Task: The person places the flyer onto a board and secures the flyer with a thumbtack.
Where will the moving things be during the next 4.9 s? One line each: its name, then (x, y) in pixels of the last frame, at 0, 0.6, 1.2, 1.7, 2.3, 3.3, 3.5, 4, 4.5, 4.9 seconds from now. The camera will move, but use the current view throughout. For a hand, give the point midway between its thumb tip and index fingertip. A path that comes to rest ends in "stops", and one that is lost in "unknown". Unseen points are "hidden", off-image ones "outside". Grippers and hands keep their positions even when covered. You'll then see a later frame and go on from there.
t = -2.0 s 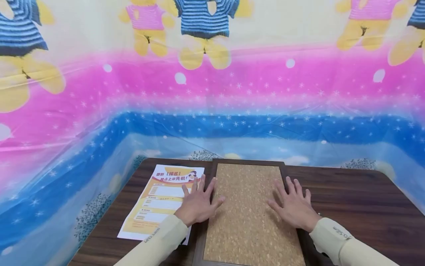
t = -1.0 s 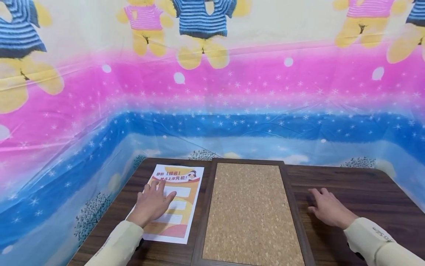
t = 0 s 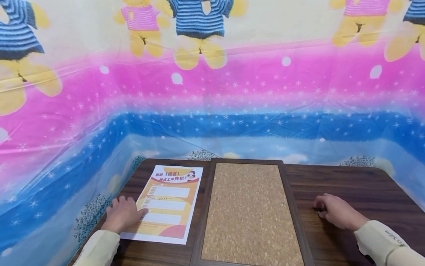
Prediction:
orange and white printed flyer: (163, 202) (163, 202) (163, 202) (163, 203) (164, 197) (167, 182) (175, 184) (196, 190) (213, 197) (220, 200)
small thumbtack: (317, 212) (316, 212) (317, 212) (316, 212) (315, 211) (315, 207) (316, 205) (317, 202) stops
left hand: (140, 206) (140, 205) (138, 204) (133, 204) (129, 196) (130, 187) (137, 187) (160, 188) (176, 192) (184, 194)

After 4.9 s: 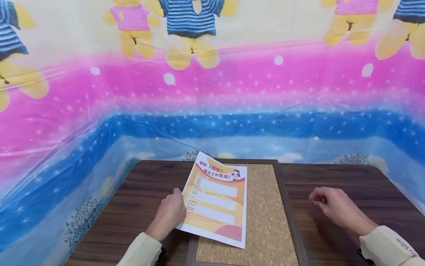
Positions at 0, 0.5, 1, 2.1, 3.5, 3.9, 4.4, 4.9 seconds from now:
orange and white printed flyer: (214, 201) (222, 204) (233, 205) (241, 207) stops
small thumbtack: (310, 200) (310, 200) (308, 200) (291, 187) (267, 169) (263, 164) (254, 164) (246, 161)
left hand: (178, 196) (186, 199) (198, 202) (205, 205) (206, 215) stops
right hand: (304, 198) (303, 199) (302, 199) (284, 185) (261, 168) (257, 164) (250, 164) (242, 160)

